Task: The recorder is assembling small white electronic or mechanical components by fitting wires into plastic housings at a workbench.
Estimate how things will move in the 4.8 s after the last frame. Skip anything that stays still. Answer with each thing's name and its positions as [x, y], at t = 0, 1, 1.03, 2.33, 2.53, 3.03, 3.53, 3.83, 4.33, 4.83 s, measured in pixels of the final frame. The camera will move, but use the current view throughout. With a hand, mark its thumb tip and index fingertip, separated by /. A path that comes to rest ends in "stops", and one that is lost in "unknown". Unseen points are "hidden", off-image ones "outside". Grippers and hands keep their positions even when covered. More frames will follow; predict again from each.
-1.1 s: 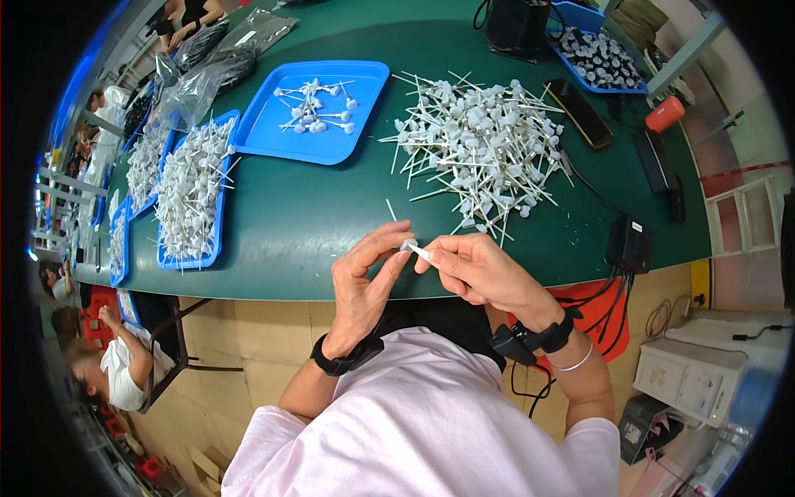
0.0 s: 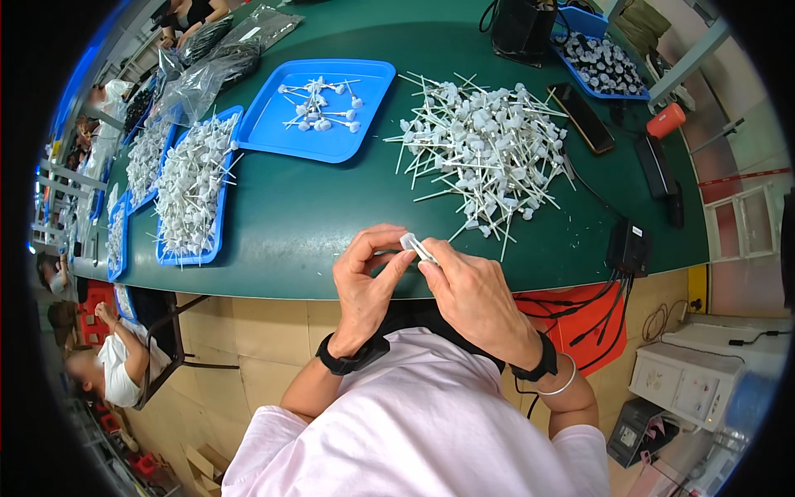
white-tipped tweezers: [426, 255] [422, 253] [422, 253] [426, 254] [427, 255] [431, 258] [431, 259] [430, 259] [430, 263] [437, 267]
right hand: [425, 267]/[431, 254] [426, 267]/[429, 250] [426, 267]/[429, 250] [431, 266]/[430, 250] [432, 262]/[430, 253] [439, 255]/[420, 270] [437, 256]/[417, 267] [436, 258]/[418, 267] [436, 255]/[416, 274] [442, 262]/[425, 275]

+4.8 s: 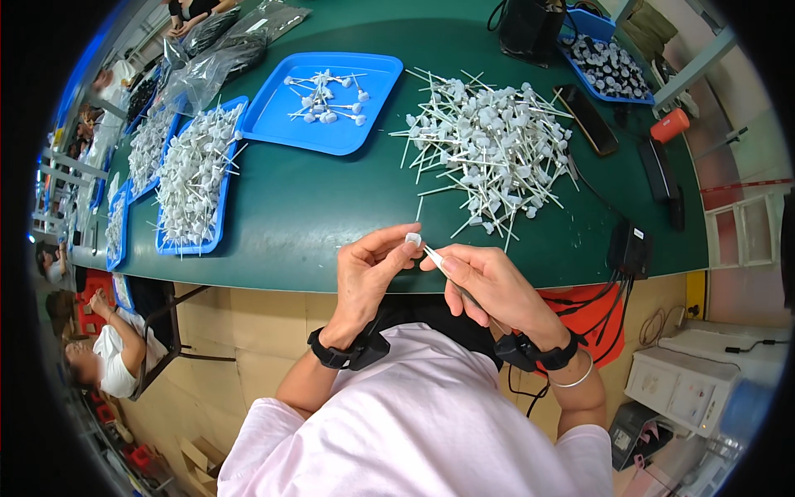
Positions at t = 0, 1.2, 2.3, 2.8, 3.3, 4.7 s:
white plastic housing with wire: [412, 239] [417, 232] [414, 229] [411, 234] [413, 232] [394, 213]
white-tipped tweezers: [440, 262] [444, 247] [426, 231] [420, 235] [422, 233] [442, 247]
left hand: [411, 245]/[413, 228] [410, 233]/[421, 222] [414, 236]/[418, 221] [412, 243]/[414, 225] [412, 240]/[414, 224] [392, 221]/[398, 210]
right hand: [446, 257]/[427, 269] [445, 252]/[438, 248] [445, 248]/[436, 228] [444, 256]/[437, 230] stops

